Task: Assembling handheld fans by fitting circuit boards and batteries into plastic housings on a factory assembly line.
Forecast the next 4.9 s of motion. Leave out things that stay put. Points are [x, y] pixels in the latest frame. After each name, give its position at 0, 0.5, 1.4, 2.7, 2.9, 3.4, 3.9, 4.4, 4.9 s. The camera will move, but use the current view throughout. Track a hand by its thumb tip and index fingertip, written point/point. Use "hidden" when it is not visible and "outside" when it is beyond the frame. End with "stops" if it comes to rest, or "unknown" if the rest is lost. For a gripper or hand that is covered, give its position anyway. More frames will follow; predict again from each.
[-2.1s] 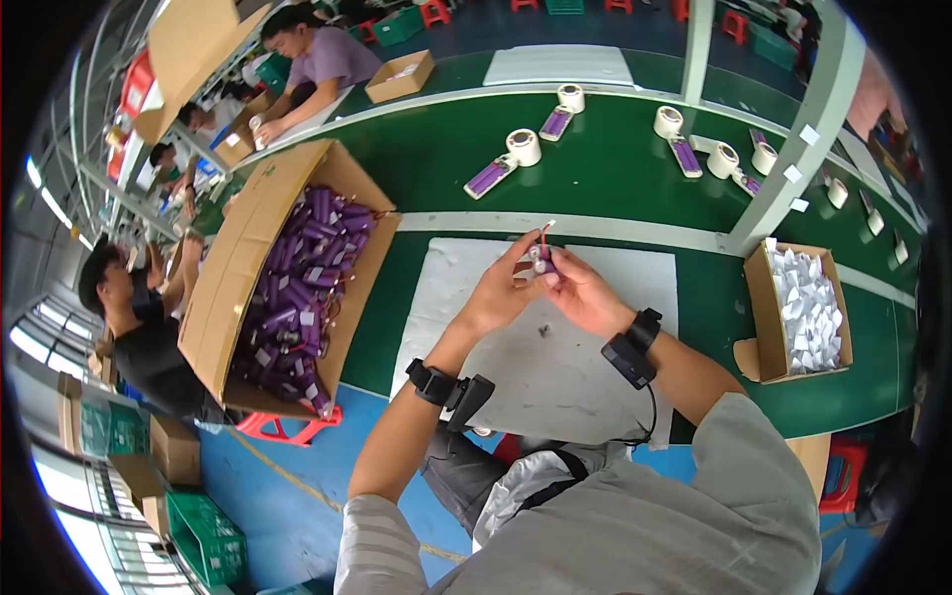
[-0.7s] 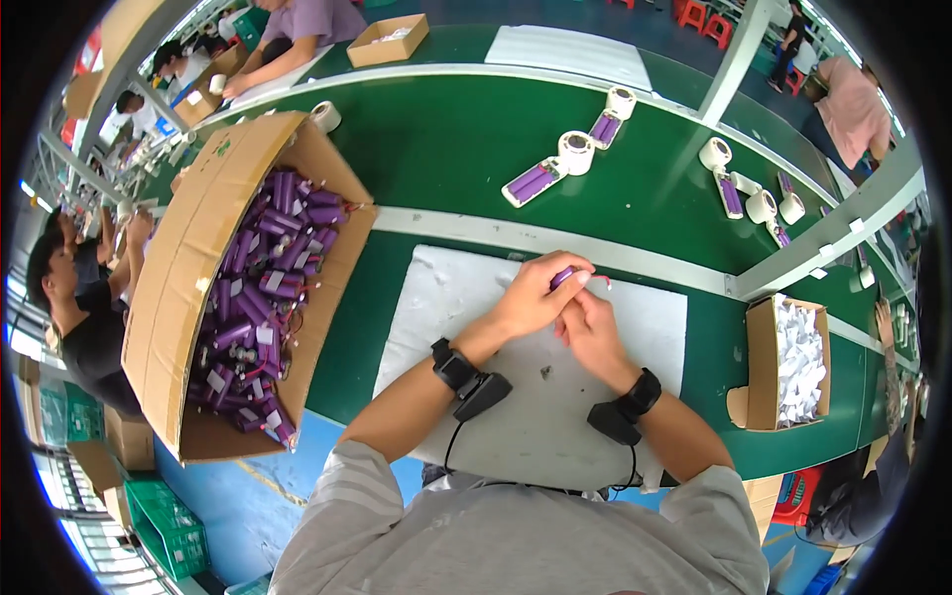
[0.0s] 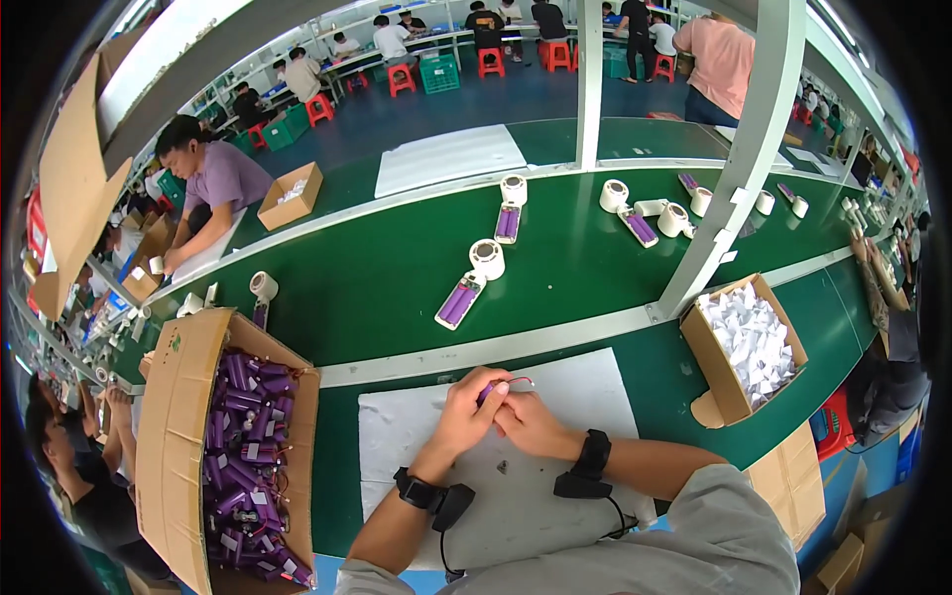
purple battery pack with wires: [489, 393] [488, 390] [488, 392] [467, 376] [471, 380] [485, 383] [497, 392] [506, 383] [515, 376]
small white backing paper scrap: hidden hidden hidden [660, 359] [689, 371] stops
left hand: [503, 385]/[507, 378] [503, 382]/[508, 375] [494, 376]/[505, 372] [446, 352]/[466, 350] [483, 362]/[491, 360] [503, 376]/[504, 364] [507, 387]/[501, 355] [427, 358]/[401, 306] [294, 337]/[265, 311]
right hand: [492, 405]/[491, 414] [494, 402]/[492, 415] [490, 406]/[488, 412] [497, 388]/[494, 372] [497, 395]/[495, 377] [498, 390]/[500, 366] [489, 406]/[495, 382] [495, 394]/[498, 374] [512, 377]/[514, 362]

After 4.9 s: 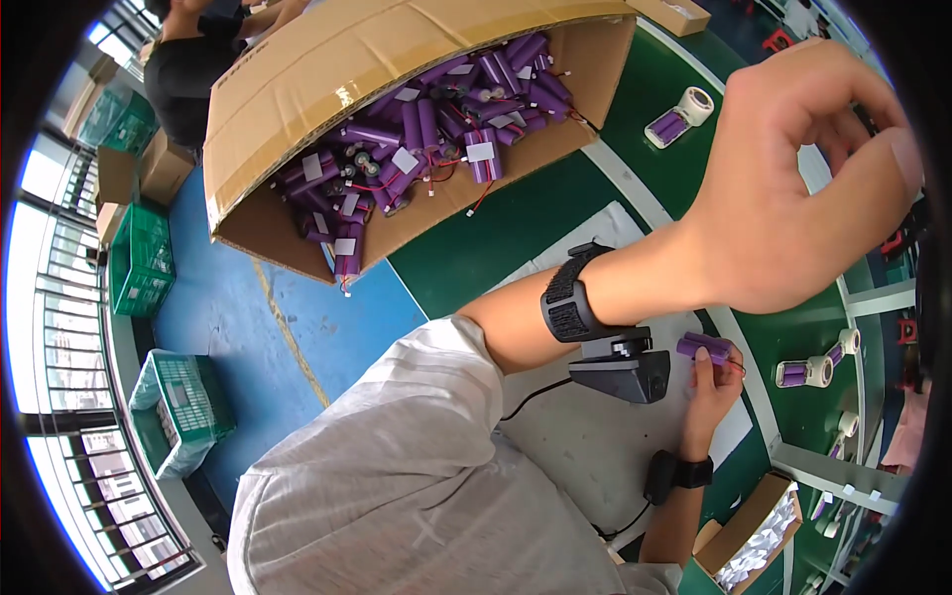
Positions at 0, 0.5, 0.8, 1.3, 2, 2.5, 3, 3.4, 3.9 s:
purple battery pack with wires: [704, 348] [704, 344] [699, 340] [702, 340] [700, 341] [696, 346] [685, 343] [695, 349] [699, 362]
purple battery pack with wires: [347, 248] [347, 248] [347, 248] [347, 248] [358, 256] [475, 243] [524, 208] hidden hidden
white handheld fan housing: [840, 63] [840, 63] [840, 63] [840, 63] [840, 63] [840, 63] [840, 63] [840, 63] [710, 112]
left hand: [853, 204]/[858, 151] [214, 304]/[158, 306] [287, 238]/[299, 215] [310, 242]/[314, 225] [364, 256]/[373, 252] [453, 245]/[460, 229] [490, 198]/[491, 177] [678, 141]/[686, 107] [642, 96]/[644, 59]
right hand: [704, 348]/[714, 340] [704, 341]/[713, 335] [697, 341]/[706, 333] [699, 341]/[710, 332] [696, 344]/[708, 335] [691, 345]/[705, 335] [676, 339]/[692, 332] [688, 339]/[699, 338] [693, 342]/[693, 348]

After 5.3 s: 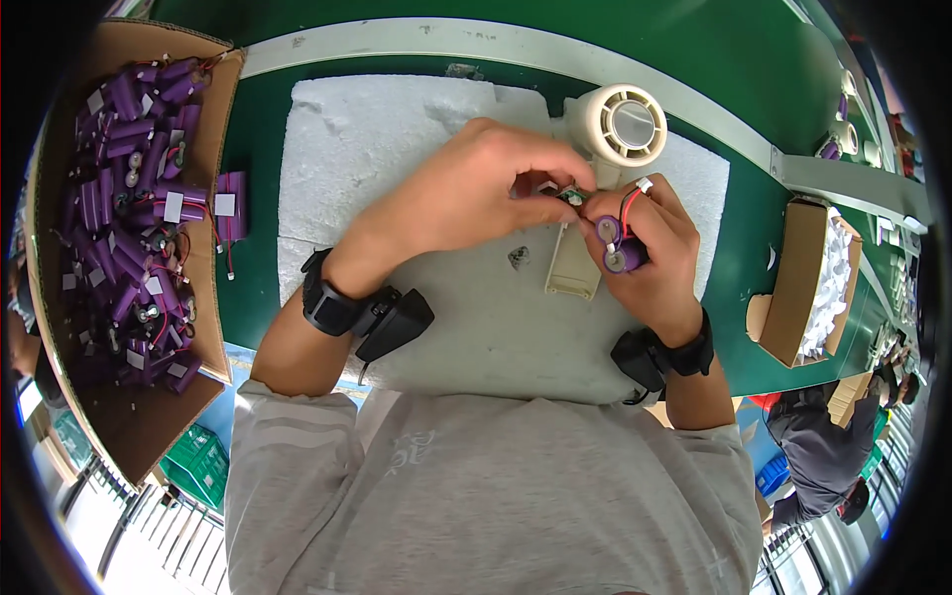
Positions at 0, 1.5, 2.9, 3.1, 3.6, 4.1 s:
purple battery pack with wires: [622, 247] [645, 248] [644, 251] [644, 247] [644, 252] [644, 240]
small green circuit board: [570, 195] [572, 199] [577, 184] [576, 185] [589, 194] [599, 193]
left hand: [556, 217]/[576, 197] [570, 217]/[582, 204] [562, 215]/[594, 176] [557, 221]/[582, 180] [565, 216]/[603, 184] [562, 207]/[598, 174]
right hand: [583, 226]/[597, 211] [601, 221]/[603, 202] [591, 226]/[592, 210] [592, 221]/[595, 210] [596, 223]/[607, 220] [595, 208]/[619, 177]

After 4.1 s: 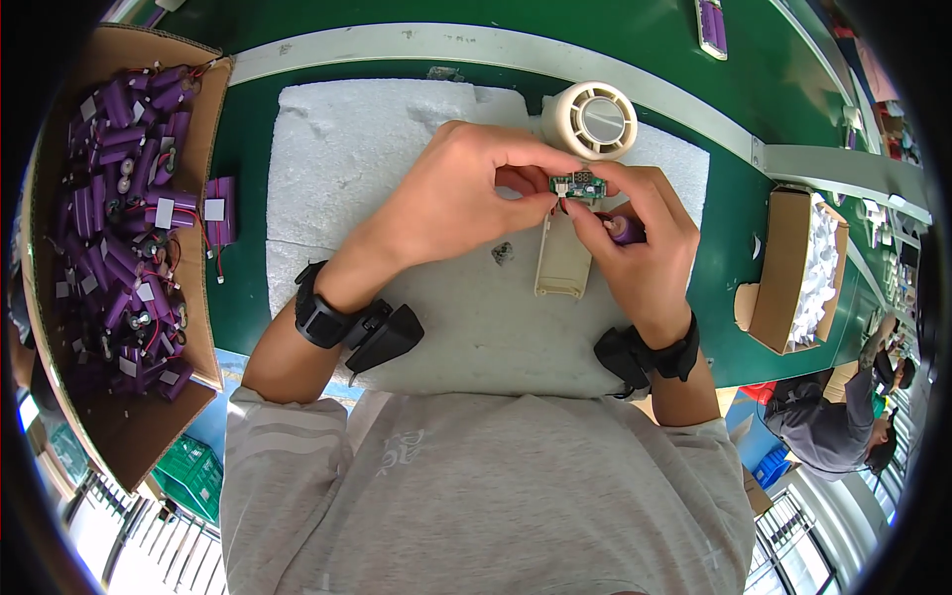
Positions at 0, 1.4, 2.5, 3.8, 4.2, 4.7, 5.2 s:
purple battery pack with wires: [625, 229] [634, 232] [606, 263] [542, 234] [538, 229] [536, 225] [552, 251]
white handheld fan housing: [582, 174] [582, 174] [562, 158] [549, 155] [548, 153] [545, 153] [561, 168]
small green circuit board: [577, 186] [586, 199] [561, 179] [560, 179] [560, 177] [547, 175] [558, 196]
left hand: [541, 201]/[576, 167] [553, 211]/[583, 175] [530, 190]/[577, 170] [540, 184]/[565, 169] [532, 179]/[571, 160] [528, 213]/[562, 168] [546, 237]/[583, 185]
right hand: [575, 201]/[596, 168] [597, 208]/[607, 183] [609, 300]/[589, 197] [552, 281]/[553, 223] [554, 277]/[551, 224] [546, 269]/[561, 223] [551, 231]/[574, 197]

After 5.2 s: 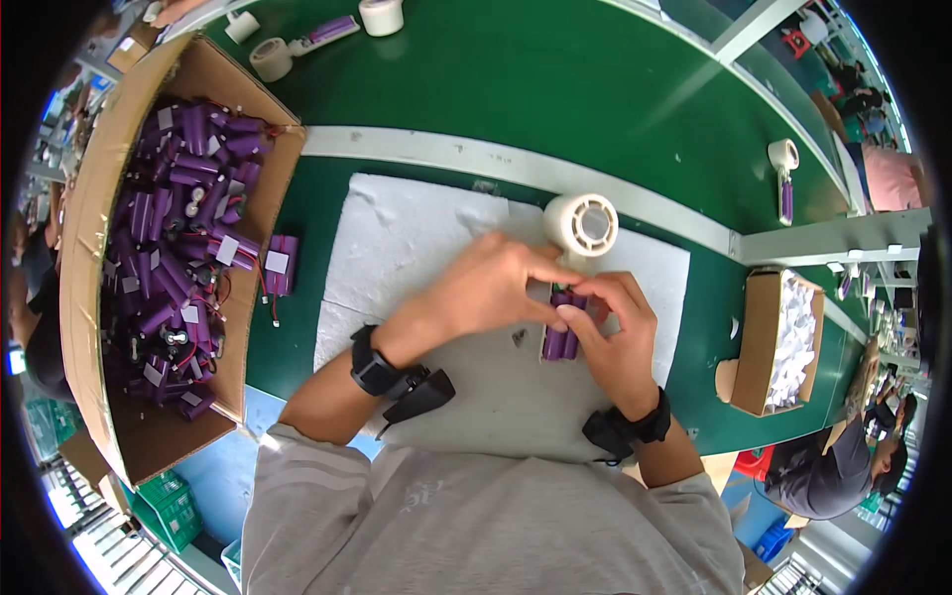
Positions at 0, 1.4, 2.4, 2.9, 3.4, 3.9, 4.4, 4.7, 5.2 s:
purple battery pack with wires: [562, 327] hidden [728, 143] stops
purple battery pack with wires: [280, 265] [289, 261] [542, 200] [528, 210] [550, 218] [554, 210] [542, 215] stops
white handheld fan housing: [571, 268] hidden [732, 117] stops
left hand: [555, 323]/[586, 281] [585, 260]/[594, 221] [543, 212]/[549, 186] [519, 214]/[531, 181] [552, 242]/[550, 180] [557, 240]/[555, 175] [541, 235]/[544, 178] [550, 246]/[553, 183] [550, 235]/[551, 181]
right hand: [559, 318]/[578, 291] [326, 272]/[290, 247] [543, 218]/[556, 221] [525, 237]/[530, 240] [546, 237]/[538, 232] [542, 238]/[538, 234] stops

